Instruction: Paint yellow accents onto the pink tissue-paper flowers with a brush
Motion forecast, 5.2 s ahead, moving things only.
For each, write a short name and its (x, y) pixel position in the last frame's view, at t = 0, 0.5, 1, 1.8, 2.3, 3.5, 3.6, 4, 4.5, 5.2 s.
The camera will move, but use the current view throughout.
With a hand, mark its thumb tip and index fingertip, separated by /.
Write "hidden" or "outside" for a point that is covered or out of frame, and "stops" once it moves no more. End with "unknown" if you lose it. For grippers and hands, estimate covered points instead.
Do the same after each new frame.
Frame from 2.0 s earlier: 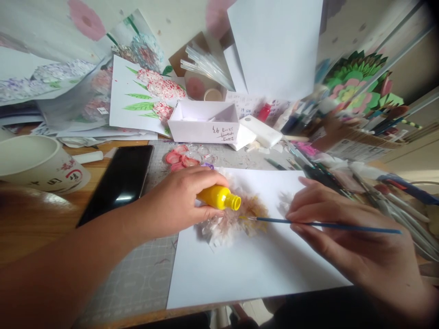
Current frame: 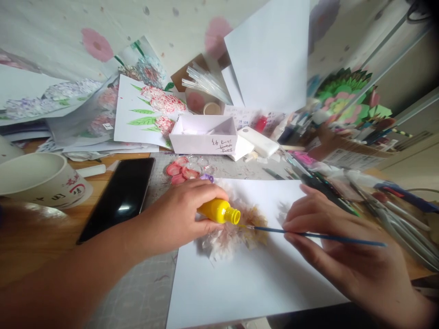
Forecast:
thin blue paintbrush: (312, 235) (308, 234) (307, 235) (314, 240) (315, 239) (320, 246) (321, 245) (325, 248) (315, 251) (319, 246)
right hand: (287, 237)/(290, 240) (282, 234)/(285, 238) (288, 236)/(292, 239) (288, 244)/(293, 249) (289, 243)/(292, 247) (290, 249)/(295, 253) (289, 247)/(294, 249) (292, 251)/(299, 255) (288, 252)/(293, 255) (290, 248)/(295, 254)

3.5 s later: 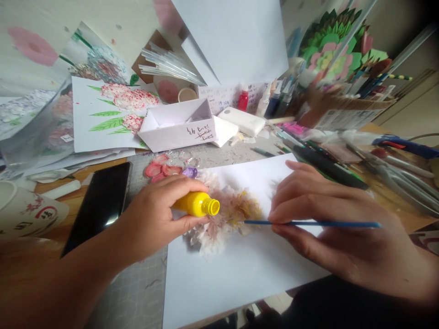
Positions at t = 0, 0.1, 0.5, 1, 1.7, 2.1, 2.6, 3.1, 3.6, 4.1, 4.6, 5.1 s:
thin blue paintbrush: (306, 224) (306, 223) (311, 226) (301, 230) (304, 224) (304, 223) (303, 220) (305, 219) (307, 217) (319, 219) (297, 222) (304, 239)
right hand: (274, 233)/(279, 237) (274, 231)/(278, 233) (277, 234)/(283, 239) (273, 237)/(277, 240) (275, 231)/(280, 238) (276, 230)/(281, 234) (277, 230)/(284, 232) (275, 229)/(280, 231) (276, 229)/(283, 231) (282, 227)/(291, 234) (265, 231)/(268, 232) (271, 234)/(270, 241)

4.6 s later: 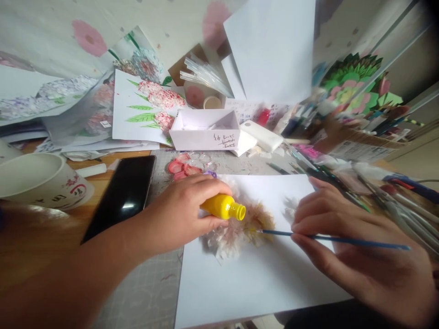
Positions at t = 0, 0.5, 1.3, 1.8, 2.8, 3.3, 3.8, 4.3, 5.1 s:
yellow paint bottle: (222, 207) (224, 206) (221, 204) (218, 205) (219, 207) (218, 205) (217, 199) (220, 200) (221, 201)
thin blue paintbrush: (329, 239) (335, 256) (326, 234) (359, 203) (329, 244) (343, 210) (330, 207) (317, 211) (312, 210)
right hand: (295, 243)/(298, 243) (298, 246)/(299, 253) (292, 224)/(295, 232) (331, 203)/(338, 208) (299, 241)/(303, 242) (322, 207)/(326, 217) (305, 209)/(309, 215) (292, 214)/(294, 216) (288, 213)/(288, 216)

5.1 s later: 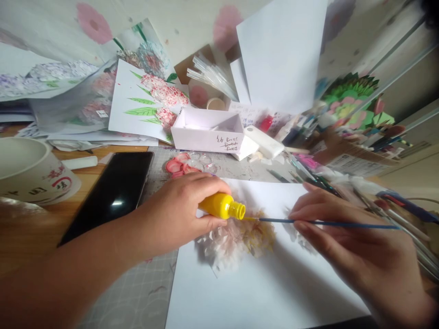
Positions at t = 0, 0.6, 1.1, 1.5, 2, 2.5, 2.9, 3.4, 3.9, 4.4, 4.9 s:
thin blue paintbrush: (321, 223) (321, 215) (322, 215) (327, 216) (324, 221) (327, 217) (321, 212) (316, 214) (313, 207) (315, 204) (310, 202)
right hand: (294, 224)/(294, 227) (299, 216)/(302, 222) (303, 216)/(306, 222) (303, 216)/(307, 222) (304, 223)/(309, 229) (304, 218)/(307, 222) (305, 214)/(309, 218) (301, 214)/(307, 219) (299, 208)/(304, 213) (300, 202)/(303, 205) (300, 201)/(303, 204)

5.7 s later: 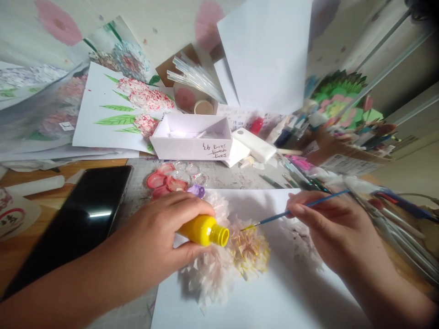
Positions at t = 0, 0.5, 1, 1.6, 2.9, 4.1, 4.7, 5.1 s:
thin blue paintbrush: (294, 210) (288, 211) (291, 203) (282, 206) (308, 235) (317, 257) (328, 242) (330, 247)
left hand: (207, 240)/(213, 220) (203, 239)/(214, 218) (199, 239)/(212, 220) (204, 241)/(213, 219) (200, 238)/(210, 221) stops
right hand: (289, 207)/(289, 210) (285, 205)/(285, 207) (288, 199)/(288, 202) (281, 199)/(282, 201) (291, 238)/(290, 238) (299, 256)/(285, 251) (306, 246)/(299, 241) (311, 248)/(298, 244)

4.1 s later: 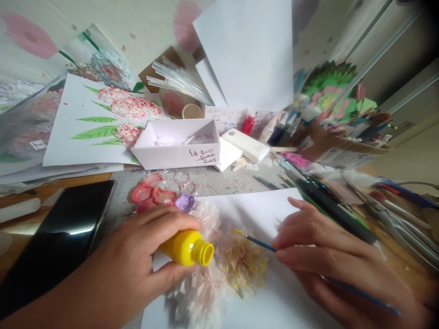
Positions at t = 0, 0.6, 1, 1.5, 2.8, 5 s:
thin blue paintbrush: (316, 271) (325, 254) (328, 260) (330, 262) (322, 232) hidden
left hand: (189, 256)/(197, 233) (187, 257)/(198, 234) (187, 256)/(199, 235) (187, 256)/(198, 234) (192, 256)/(193, 231) (200, 267)/(199, 239)
right hand: (297, 269)/(279, 267) (302, 258)/(292, 255) (308, 259)/(292, 259) (306, 261)/(291, 264) (298, 238)/(299, 240) unknown

